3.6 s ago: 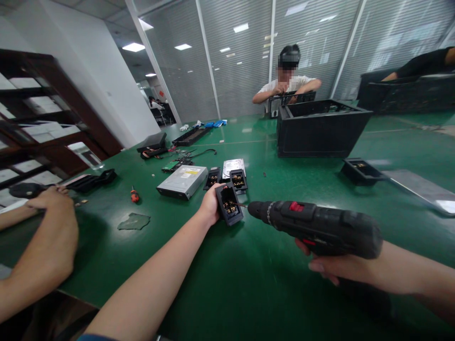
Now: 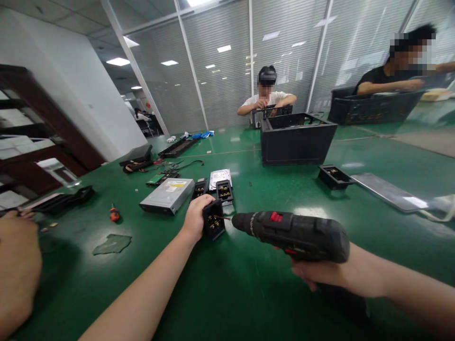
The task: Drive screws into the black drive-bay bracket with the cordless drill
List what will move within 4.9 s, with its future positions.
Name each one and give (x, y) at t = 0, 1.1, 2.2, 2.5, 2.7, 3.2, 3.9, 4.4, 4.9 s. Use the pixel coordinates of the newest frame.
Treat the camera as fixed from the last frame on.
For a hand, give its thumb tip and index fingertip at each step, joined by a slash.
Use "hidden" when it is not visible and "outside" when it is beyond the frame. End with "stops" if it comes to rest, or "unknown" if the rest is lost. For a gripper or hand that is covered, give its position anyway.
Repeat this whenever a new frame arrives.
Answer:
black and red cordless drill: (299, 237) (310, 210) (327, 230) (306, 229) (306, 229) (303, 232) (297, 233) (297, 234) (296, 229)
black bracket holding brass screws: (213, 219) (199, 209) (212, 214) (216, 218) stops
left hand: (211, 200)/(213, 202) (194, 196)/(197, 193) (206, 198)/(211, 198) (211, 200)/(217, 202) (210, 201)/(217, 202) (210, 201)/(217, 202) (211, 202)/(216, 202) (211, 202)/(217, 202) (211, 196)/(219, 199)
right hand: (296, 273)/(279, 254) (306, 239)/(290, 235) (310, 262)/(307, 261) (302, 262)/(300, 263) (300, 264)/(297, 261) (301, 268)/(296, 262) (300, 269)/(291, 264) (298, 269)/(289, 262) (288, 263)/(270, 237)

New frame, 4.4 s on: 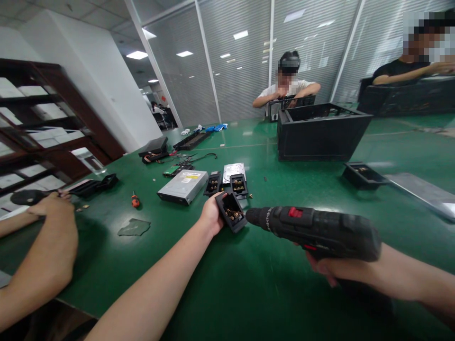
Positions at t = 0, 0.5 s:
right hand: (320, 270)/(310, 261) (310, 263)/(289, 234)

